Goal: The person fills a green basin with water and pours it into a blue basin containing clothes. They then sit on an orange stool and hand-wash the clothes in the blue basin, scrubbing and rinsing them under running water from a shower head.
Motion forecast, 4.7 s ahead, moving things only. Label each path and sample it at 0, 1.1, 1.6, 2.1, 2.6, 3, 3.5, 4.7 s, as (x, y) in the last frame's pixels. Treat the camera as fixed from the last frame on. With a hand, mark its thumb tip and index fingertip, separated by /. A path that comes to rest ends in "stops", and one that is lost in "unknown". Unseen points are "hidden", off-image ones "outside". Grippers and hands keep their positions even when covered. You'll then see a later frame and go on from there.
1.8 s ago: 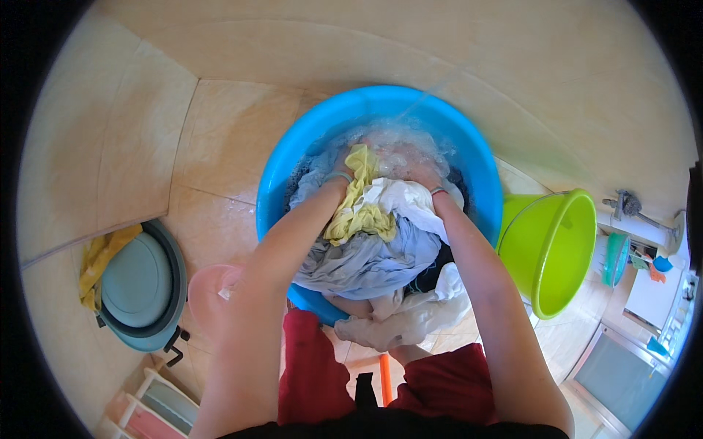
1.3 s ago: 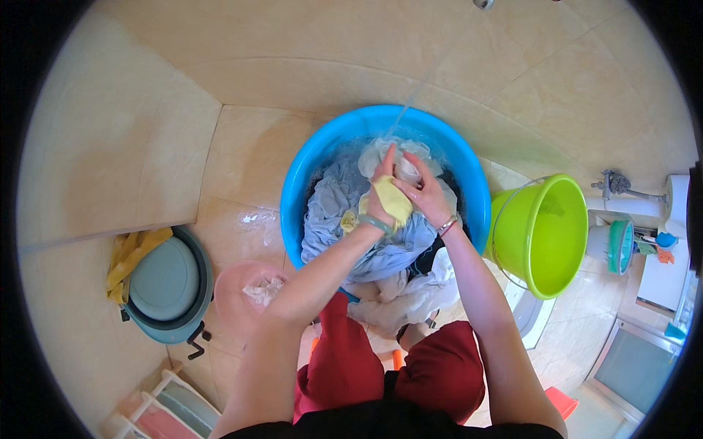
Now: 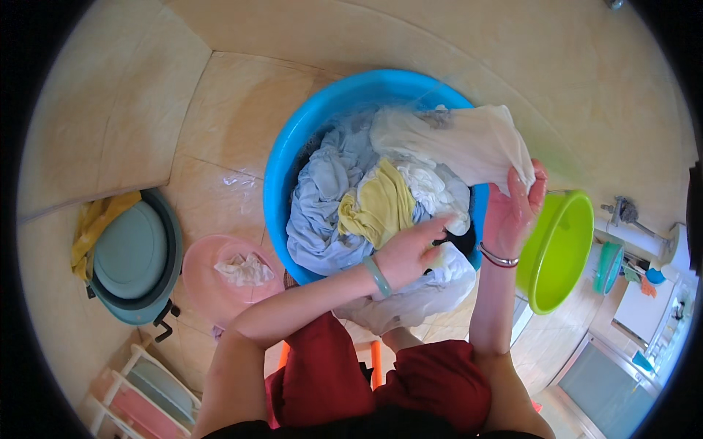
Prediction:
large white garment: (456, 140) (404, 182) (429, 185) (465, 203) (462, 192) (449, 185) (429, 209) (466, 224)
left hand: (451, 251)/(455, 221) (422, 200)/(429, 201) (401, 181)/(439, 170) (429, 220)/(470, 219) (473, 271)/(469, 234) (459, 252)/(452, 222) (433, 221)/(420, 207) (466, 196)/(484, 208)
right hand: (515, 171)/(529, 165) (407, 140)/(416, 133) (458, 204)/(436, 188) (486, 152)/(456, 125) (464, 183)/(449, 181) (441, 178)/(441, 154) (425, 192)/(422, 184) (514, 175)/(468, 150)

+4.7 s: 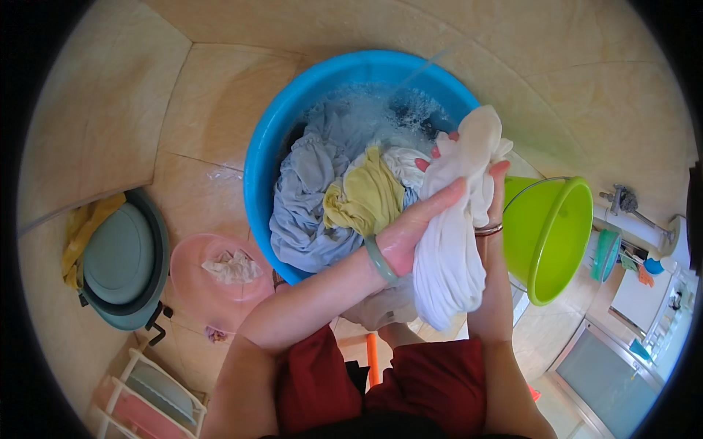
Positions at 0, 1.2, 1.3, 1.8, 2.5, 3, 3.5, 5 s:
large white garment: (456, 214) (435, 240) (432, 239) (426, 241) (426, 243) (416, 226) (392, 202) (546, 260)
left hand: (455, 184)/(475, 196) (446, 182)/(471, 196) (458, 199)/(471, 195) (460, 232)/(452, 200) (450, 232)/(436, 203) (445, 216)/(428, 187) (405, 214)/(354, 150) (610, 285)/(588, 260)
right hand: (507, 160)/(456, 134) (482, 176)/(468, 126) (468, 170)/(459, 125) (429, 157)/(422, 170) (431, 150)/(429, 181) (433, 147)/(422, 155) (404, 263)/(435, 194) (558, 323)/(590, 242)

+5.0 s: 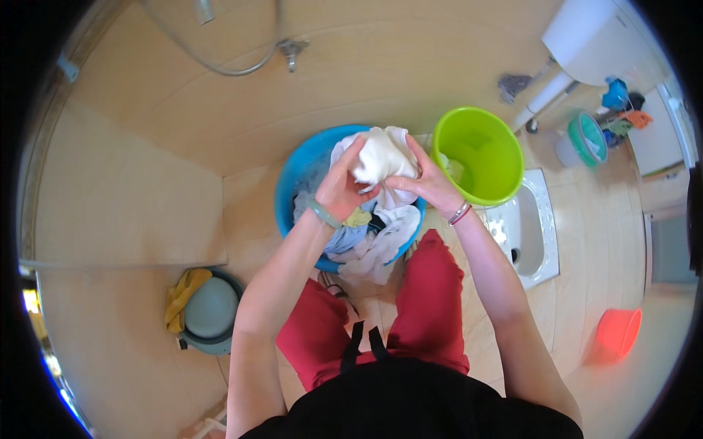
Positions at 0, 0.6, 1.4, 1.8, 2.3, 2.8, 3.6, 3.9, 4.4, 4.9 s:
large white garment: (381, 161) (488, 156) (458, 170) (458, 170) (458, 170) hidden hidden hidden hidden hidden
small white garment: (317, 176) (317, 176) (317, 176) (366, 173) (350, 163) (300, 130) (328, 171) (328, 168) (312, 162) (307, 177)
left hand: (361, 140)/(375, 142) (487, 133)/(483, 138) (469, 152)/(466, 153) (357, 151)/(359, 150) (352, 190)/(338, 172) (313, 162)/(328, 160) (343, 186)/(341, 176) (340, 175)/(336, 169) (320, 166)/(326, 169) (331, 173)/(336, 173)
right hand: (395, 176)/(408, 135) (509, 154)/(492, 153) (478, 174)/(473, 170) (375, 187)/(380, 175) (380, 156)/(383, 159) (370, 93)/(361, 94) (354, 187)/(350, 175) (352, 181)/(352, 173) (336, 165)/(334, 154) (325, 214)/(316, 200)

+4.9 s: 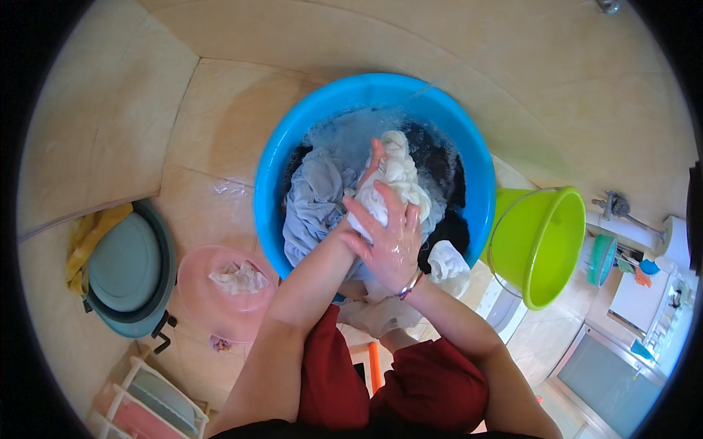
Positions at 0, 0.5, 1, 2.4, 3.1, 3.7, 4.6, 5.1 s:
small white garment: (393, 184) (375, 169) (396, 148) (403, 195) (412, 180) (387, 140) (407, 174) (410, 183)
left hand: (388, 152)/(399, 159) (367, 169)/(379, 165) (390, 144)/(375, 126) (397, 156)/(416, 171) (394, 155)/(396, 158) (380, 146)/(368, 136) (400, 130)/(427, 145) (413, 158)/(413, 162)
right hand: (355, 226)/(355, 199) (367, 179)/(375, 170) (415, 150)/(427, 137) (369, 224)/(378, 210) (432, 155)/(437, 152) (404, 159)/(407, 142) (353, 213)/(357, 192) (419, 174)/(423, 172)

